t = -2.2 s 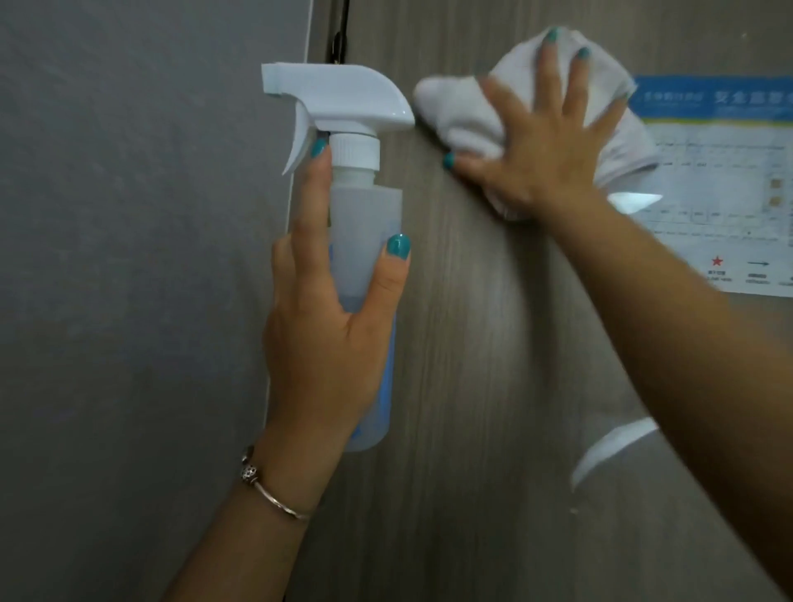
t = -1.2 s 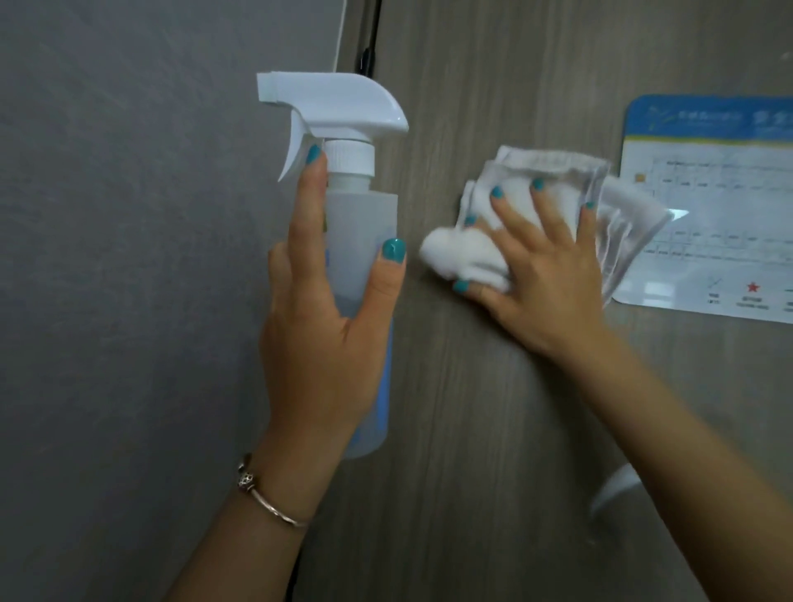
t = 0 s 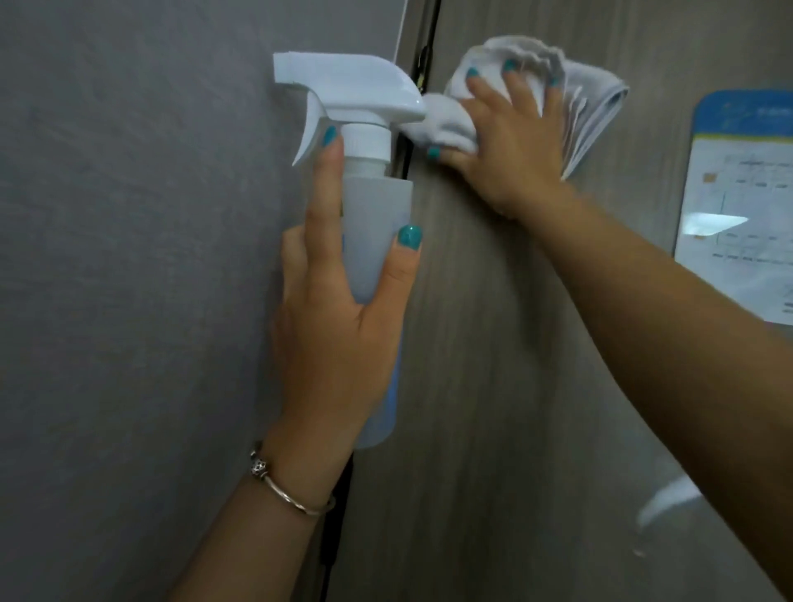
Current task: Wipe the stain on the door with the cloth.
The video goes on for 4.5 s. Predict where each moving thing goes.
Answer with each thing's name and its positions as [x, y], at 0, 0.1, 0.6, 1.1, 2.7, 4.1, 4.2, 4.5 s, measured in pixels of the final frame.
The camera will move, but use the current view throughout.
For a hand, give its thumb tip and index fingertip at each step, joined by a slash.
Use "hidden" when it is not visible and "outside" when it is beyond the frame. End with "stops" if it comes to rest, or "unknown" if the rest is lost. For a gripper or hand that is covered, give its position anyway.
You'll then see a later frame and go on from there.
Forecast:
translucent spray bottle with white trigger: [369, 248] [362, 249] [361, 269] [379, 342] [341, 463] hidden hidden [491, 477]
white cloth: [520, 112] [506, 86] [509, 193] [482, 389] [458, 555] [629, 458] [641, 478] [693, 558]
left hand: [416, 232]/[329, 129] [409, 234]/[321, 134] [406, 254]/[323, 149] [421, 329]/[337, 232] [389, 436]/[286, 337] unknown
right hand: [434, 151]/[455, 101] [420, 113]/[448, 73] [453, 247]/[444, 191] [406, 448]/[411, 382] [439, 590]/[414, 545] [663, 368]/[596, 375] unknown

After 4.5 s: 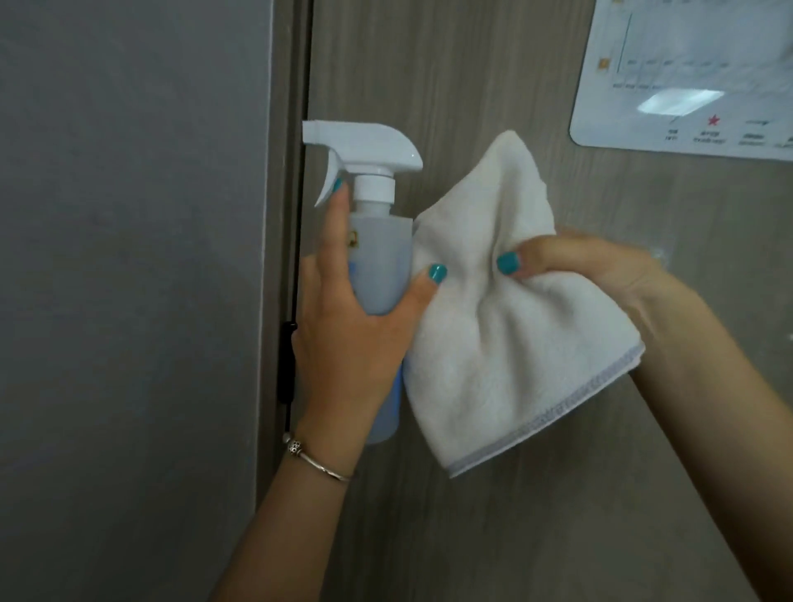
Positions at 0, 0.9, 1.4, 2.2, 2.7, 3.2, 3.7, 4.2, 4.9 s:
translucent spray bottle with white trigger: [374, 281] [374, 270] [374, 257] [419, 256] [449, 289] [486, 298] [505, 280] [505, 312] [525, 288]
white cloth: [515, 310] [507, 269] [520, 356] [583, 361] [597, 413] [653, 322] [719, 227] [693, 321] [710, 334]
left hand: [447, 272]/[342, 181] [424, 268]/[344, 195] [424, 250]/[340, 176] [478, 251]/[388, 164] [499, 290]/[416, 209] [542, 300]/[437, 224] [566, 290]/[424, 228] [568, 306]/[493, 274] [580, 276]/[508, 255]
right hand: [489, 276]/[475, 256] [413, 256]/[482, 211] [450, 360]/[475, 311] [503, 355]/[531, 308] [518, 407]/[547, 361] [565, 328]/[600, 277] [617, 230]/[654, 167] [600, 321]/[624, 267] [615, 327]/[651, 278]

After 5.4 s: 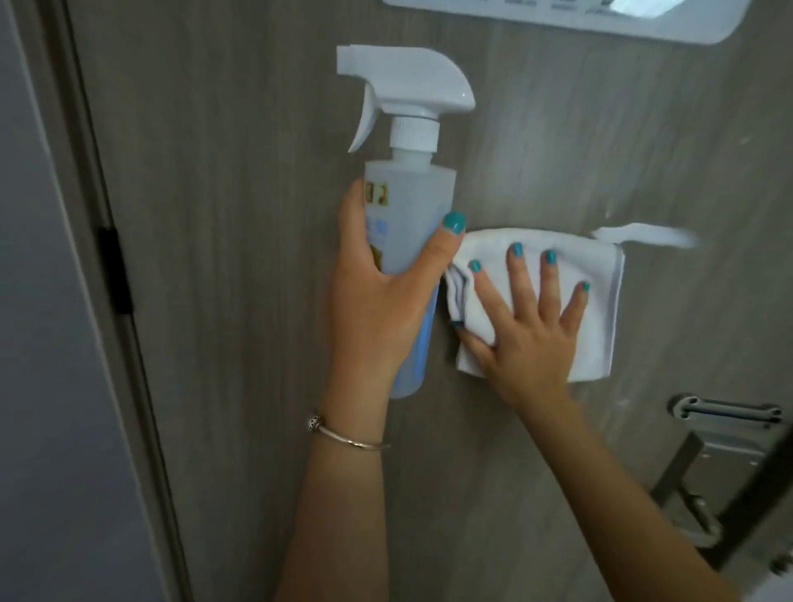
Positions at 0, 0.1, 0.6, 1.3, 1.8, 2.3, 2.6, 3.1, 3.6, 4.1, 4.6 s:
translucent spray bottle with white trigger: [401, 223] [440, 228] [499, 233] [516, 238] [504, 236] [523, 255] [547, 262] [580, 301] [553, 292] [532, 287] [425, 274]
white cloth: [535, 304] [563, 269] [591, 311] [589, 359] [697, 200] [781, 163] [651, 368] [736, 261] [690, 318] [646, 385] [623, 233]
left hand: [457, 217]/[393, 176] [500, 222]/[429, 179] [572, 220]/[492, 174] [587, 232]/[508, 182] [560, 232]/[501, 196] [587, 255]/[516, 203] [598, 257]/[544, 216] [623, 303]/[569, 262] [598, 295]/[537, 253] [570, 290]/[523, 255] [470, 270]/[402, 240]
right hand: [462, 317]/[479, 263] [481, 274]/[502, 218] [515, 320]/[537, 266] [517, 368]/[533, 318] [589, 215]/[631, 143] [668, 162]/[730, 88] [570, 365]/[607, 316] [643, 261]/[703, 208] [603, 309]/[658, 261] [567, 388]/[606, 337] [540, 238]/[569, 176]

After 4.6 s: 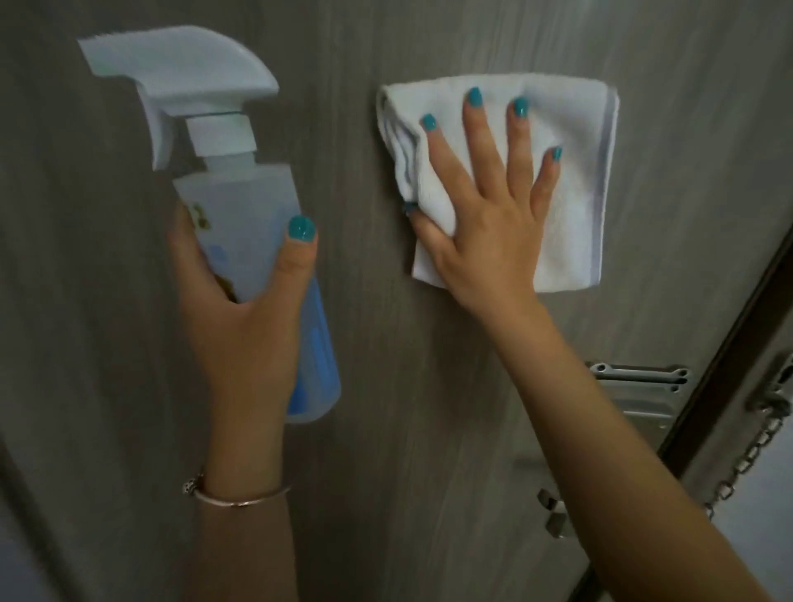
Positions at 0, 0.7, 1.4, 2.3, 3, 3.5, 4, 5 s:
translucent spray bottle with white trigger: [248, 231] [231, 280] [528, 61] outside outside outside outside outside
white cloth: [504, 181] [569, 137] [667, 141] outside outside outside outside outside
left hand: [297, 222]/[221, 190] [292, 279]/[212, 218] [613, 23]/outside outside outside outside outside outside
right hand: [417, 193]/[440, 116] [469, 137]/[503, 57] [566, 158]/[597, 76] outside outside outside outside outside

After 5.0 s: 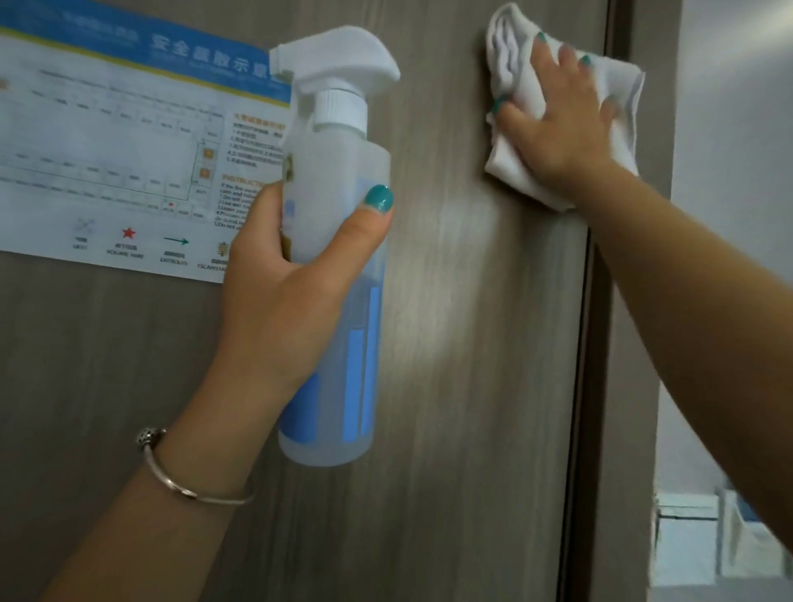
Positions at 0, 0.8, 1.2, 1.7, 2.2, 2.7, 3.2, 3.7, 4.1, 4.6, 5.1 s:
translucent spray bottle with white trigger: [333, 246] [396, 253] [369, 226] [383, 155] [370, 95] [357, 86] [358, 80] [361, 76] [330, 69] [286, 58] [336, 39]
white cloth: [561, 114] [559, 188] [565, 98] [567, 91] [558, 120] [511, 97] [503, 74] [552, 88] [567, 95] [443, 55] [555, 87]
left hand: [376, 193]/[352, 181] [440, 201]/[414, 194] [415, 176]/[389, 166] [421, 82]/[400, 95] [410, 5]/[386, 36] outside/[374, 44] [407, 16]/[378, 58] [406, 15]/[383, 60] [386, 4]/[361, 58] outside/[320, 45] outside/[371, 13]
right hand: [505, 105]/[542, 43] [497, 182]/[535, 124] [500, 84]/[541, 31] [503, 71]/[535, 15] [496, 100]/[520, 44] [441, 89]/[454, 23] [431, 48]/outside [483, 54]/[514, 8] [497, 73]/[525, 25] [358, 34]/outside [496, 64]/[519, 18]

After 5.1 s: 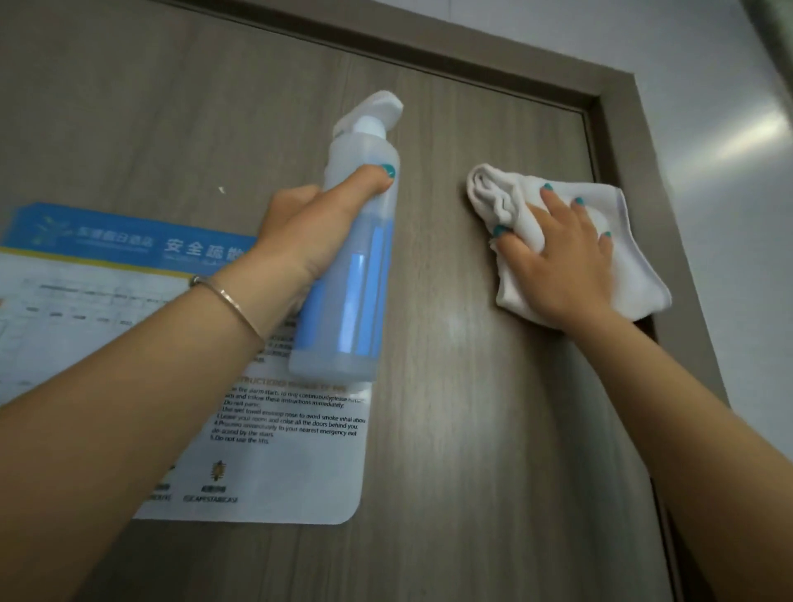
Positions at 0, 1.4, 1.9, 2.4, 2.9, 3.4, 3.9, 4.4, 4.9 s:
translucent spray bottle with white trigger: [352, 236] [381, 224] [346, 229] [310, 235] [268, 219] [244, 224] [224, 223] [204, 222] [147, 215]
white cloth: [565, 248] [568, 146] [532, 221] [513, 177] [470, 144] [447, 241] [456, 112] [404, 210] [406, 102]
left hand: [403, 168]/[384, 208] [423, 161]/[409, 190] unknown
right hand: [503, 231]/[518, 191] [510, 134]/[530, 100] [465, 216]/[476, 169] [446, 163]/[470, 132] [404, 124]/[424, 101] [368, 239]/[386, 190] [394, 78]/[419, 69] [325, 201]/[342, 160] [332, 76]/[361, 63]

